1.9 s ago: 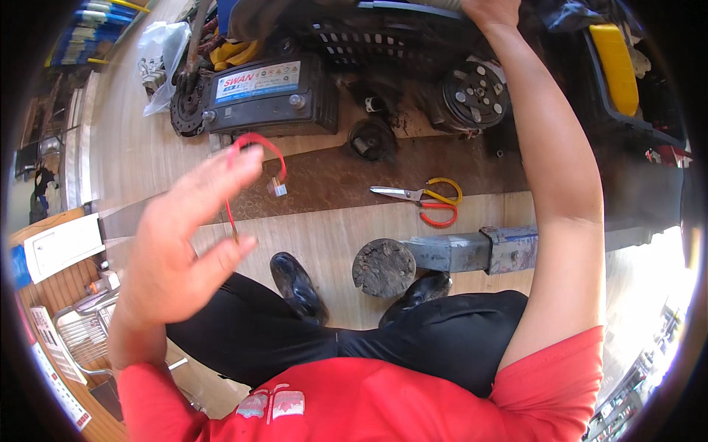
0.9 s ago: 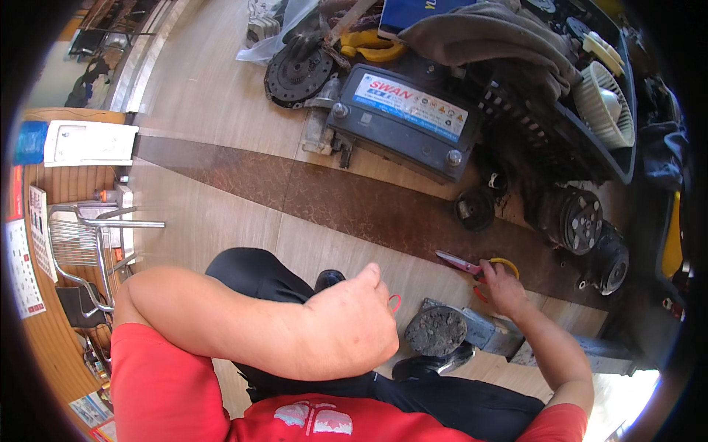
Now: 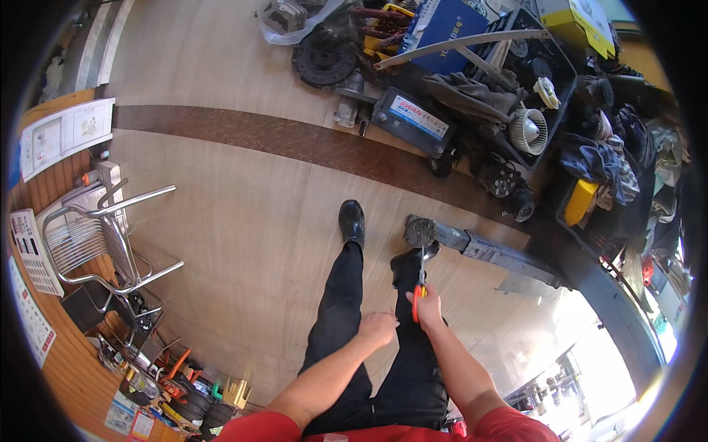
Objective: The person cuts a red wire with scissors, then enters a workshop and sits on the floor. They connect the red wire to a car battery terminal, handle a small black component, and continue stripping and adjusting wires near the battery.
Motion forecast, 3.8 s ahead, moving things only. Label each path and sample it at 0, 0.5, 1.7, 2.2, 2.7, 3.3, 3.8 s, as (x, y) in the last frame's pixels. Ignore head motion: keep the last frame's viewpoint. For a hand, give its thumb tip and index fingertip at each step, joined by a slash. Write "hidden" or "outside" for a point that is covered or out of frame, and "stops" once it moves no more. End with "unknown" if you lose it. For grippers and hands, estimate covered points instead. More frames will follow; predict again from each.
short red wire with metal terminals: hidden hidden (399, 142) (328, 93) (374, 107) stops
scissors with orange and yellow handles: (421, 282) (393, 285) (386, 140) (326, 122) (364, 130) (366, 126) (365, 122)
left hand: (392, 322)/(386, 323) (385, 304)/(382, 313) (372, 133)/(385, 150) (326, 98)/(331, 101) (375, 113)/(377, 118) stops
right hand: (410, 293)/(422, 283) (376, 301)/(386, 282) (380, 156)/(391, 146) (386, 92)/(392, 88) (386, 82)/(391, 81) (374, 93)/(378, 85) (375, 92)/(377, 86)

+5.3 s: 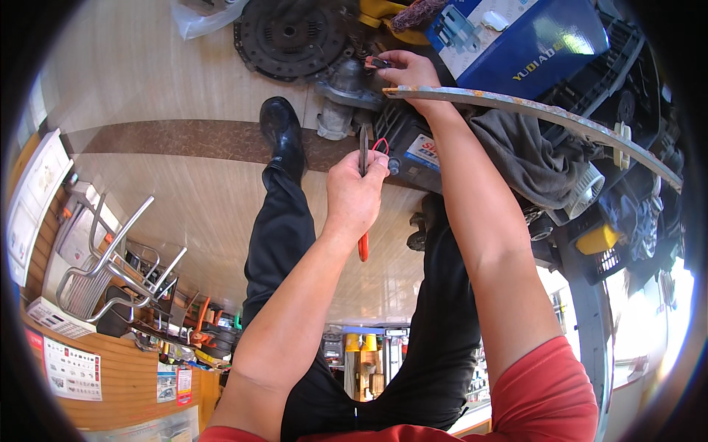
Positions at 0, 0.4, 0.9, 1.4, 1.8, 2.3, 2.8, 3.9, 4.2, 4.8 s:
short red wire with metal terminals: (382, 143) (376, 139) (360, 131) (358, 129) (332, 122) (325, 122) hidden (385, 167) stops
scissors with orange and yellow handles: (364, 186) (362, 181) (352, 182) (349, 179) (334, 175) (327, 186) (345, 205) stops
black and orange component with blue cable: (378, 63) (401, 57) (383, 60) (357, 75) (344, 68) (332, 146) (373, 223) (376, 224) (378, 221) (382, 218)
left hand: (385, 156)/(386, 158) (381, 152)/(383, 153) (364, 144)/(367, 142) (360, 145)/(362, 141) (336, 138)/(337, 134) (300, 126)/(323, 128) (380, 162)/(382, 160) (373, 166)/(376, 167) (370, 167)/(373, 167) (367, 164)/(372, 166)
right hand: (379, 73)/(380, 62) (415, 55)/(399, 50) (396, 54)/(383, 55) (364, 67)/(355, 75) (352, 62)/(339, 61) (337, 153)/(328, 137) (385, 221)/(370, 215) (383, 239)/(386, 214) (385, 233)/(385, 211) (390, 226)/(389, 206)

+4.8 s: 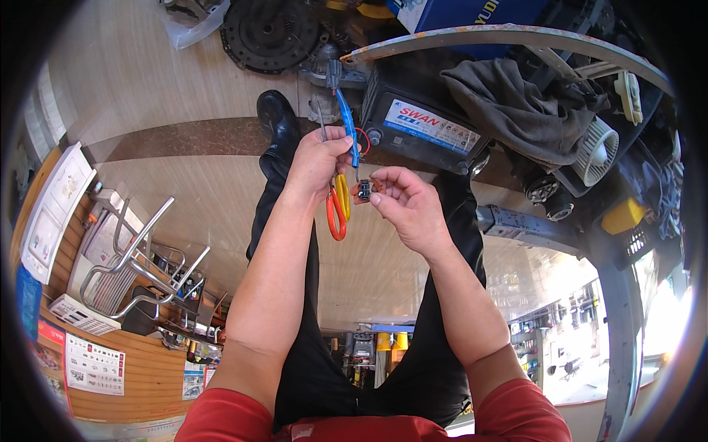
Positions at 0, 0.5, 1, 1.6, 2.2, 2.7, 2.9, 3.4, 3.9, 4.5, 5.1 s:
short red wire with metal terminals: (365, 137) (363, 135) (369, 133) (377, 130) (387, 123) (390, 125) (396, 125) (396, 124) (396, 126) (377, 107) (379, 107)
scissors with orange and yellow handles: (334, 179) (333, 177) (335, 175) (343, 178) (348, 176) (352, 164) (353, 163) (353, 162) (353, 162) (337, 165) (338, 165)
black and orange component with blue cable: (365, 190) (369, 188) (379, 187) (397, 172) (399, 169) (389, 177) (389, 178) (389, 178) (389, 176) (406, 173) (404, 174)
left hand: (347, 138)/(352, 140) (351, 134)/(353, 136) (359, 141)/(364, 130) (362, 164)/(380, 122) (383, 162)/(390, 152) (385, 177)/(383, 164) (379, 180)/(377, 167) (382, 180)/(381, 166) (387, 175)/(385, 163) (364, 132)/(370, 132) (366, 132)/(370, 133)
right hand: (371, 197)/(371, 176) (377, 192)/(373, 172) (387, 187)/(381, 170) (409, 173)/(401, 157) (412, 169)/(406, 155) (396, 180)/(396, 167) (397, 182)/(394, 169) (398, 181)/(394, 169) (396, 179)/(395, 166) (406, 171)/(404, 157) (407, 168)/(401, 159)

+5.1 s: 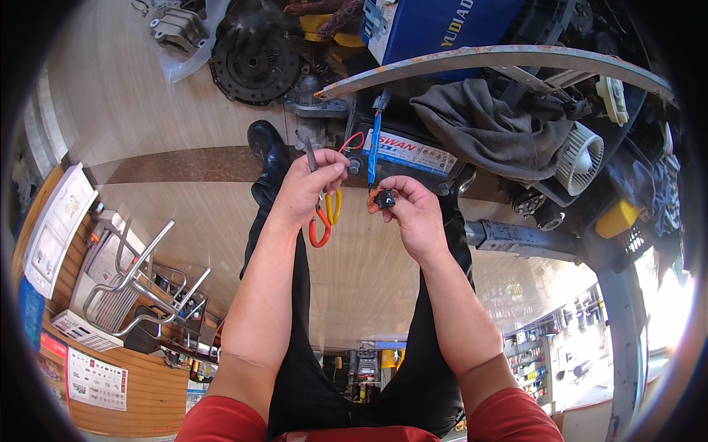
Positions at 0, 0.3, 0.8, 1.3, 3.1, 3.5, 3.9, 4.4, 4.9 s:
short red wire with metal terminals: (356, 137) (357, 138) (357, 141) (358, 145) (351, 167) (463, 240) (552, 310) (600, 312) (630, 263)
scissors with orange and yellow handles: (320, 194) (321, 197) (323, 195) (327, 185) (316, 225) (381, 285) (520, 348) (574, 339) (598, 309)
black and orange component with blue cable: (383, 200) (403, 195) (416, 176) (432, 153) hidden hidden hidden hidden hidden
left hand: (344, 163)/(349, 162) (346, 164)/(349, 164) (352, 164)/(356, 165) (354, 171)/(356, 171) (337, 195)/(341, 195) (398, 291)/(393, 289) (532, 343)/(531, 337) (581, 343)/(582, 337) (615, 302)/(616, 296)
right hand: (385, 195)/(380, 186) (398, 190)/(393, 177) (412, 185)/(415, 156) (439, 167)/(446, 137) (484, 186)/(510, 178) (432, 261)/(446, 242) (448, 296)/(447, 283) (449, 283)/(458, 262) (525, 114)/(559, 104)

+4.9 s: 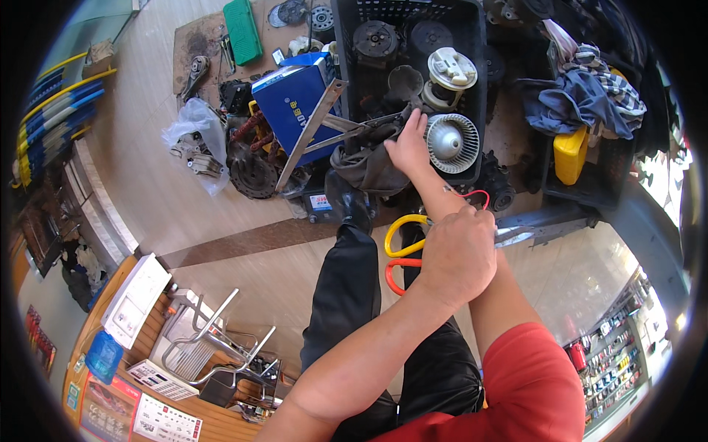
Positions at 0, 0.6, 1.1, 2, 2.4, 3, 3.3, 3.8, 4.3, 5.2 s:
short red wire with metal terminals: (481, 194) (500, 207) (509, 209) (497, 211) (495, 206) (499, 212) (499, 210) (500, 203) (489, 199) (492, 263)
scissors with orange and yellow handles: (454, 248) (464, 249) (476, 251) (464, 246) (461, 241) (463, 240) (465, 239) (467, 233) (470, 228) (511, 254)
dark gray rag: (376, 164) (404, 156) (385, 156) (391, 152) stops
left hand: (485, 236)/(482, 230) (503, 246)/(500, 236) (504, 248)/(503, 242) (499, 243)/(495, 236) (492, 241)/(490, 231) (498, 236)/(488, 233) (497, 233)/(488, 229) (493, 228)/(490, 222) (487, 222)/(483, 217) (488, 267)/(493, 273)
right hand: (392, 140)/(419, 113) (433, 192)/(431, 183) (416, 188)/(419, 177) (412, 314)/(428, 296) (412, 315)/(431, 299) (410, 308)/(427, 296) (410, 305)/(425, 296) (411, 305)/(426, 295) (417, 268)/(428, 244) (496, 250)/(487, 248)

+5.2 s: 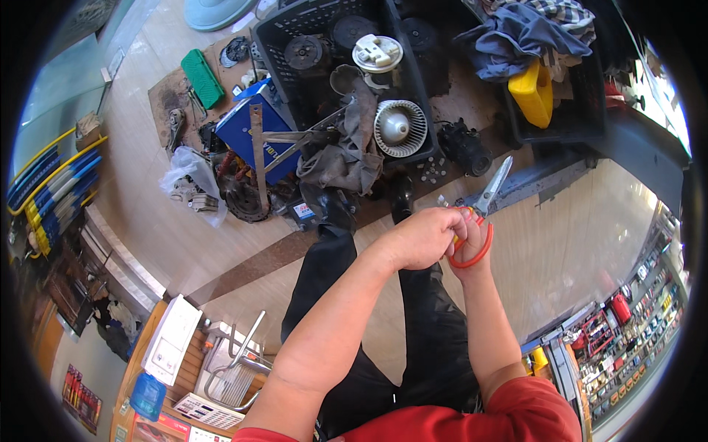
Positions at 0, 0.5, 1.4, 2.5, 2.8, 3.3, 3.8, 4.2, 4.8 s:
short red wire with metal terminals: (459, 227) (452, 234) (456, 205) (448, 207) (453, 204) (478, 226) (512, 403) outside outside
scissors with orange and yellow handles: (478, 212) (504, 215) (515, 217) (508, 211) (510, 209) (546, 221) (611, 359) outside outside
left hand: (448, 231)/(460, 235) (433, 236)/(439, 237) (428, 181)/(427, 182) (428, 176)/(429, 176) (431, 174)/(430, 174) (439, 229)/(439, 224) (450, 418)/(452, 413) outside outside
right hand: (464, 212)/(456, 213) (498, 216)/(495, 205) (484, 216)/(498, 204) (476, 215)/(489, 204) (481, 210)/(493, 199) (515, 225)/(527, 210) (567, 384)/(596, 360) outside outside

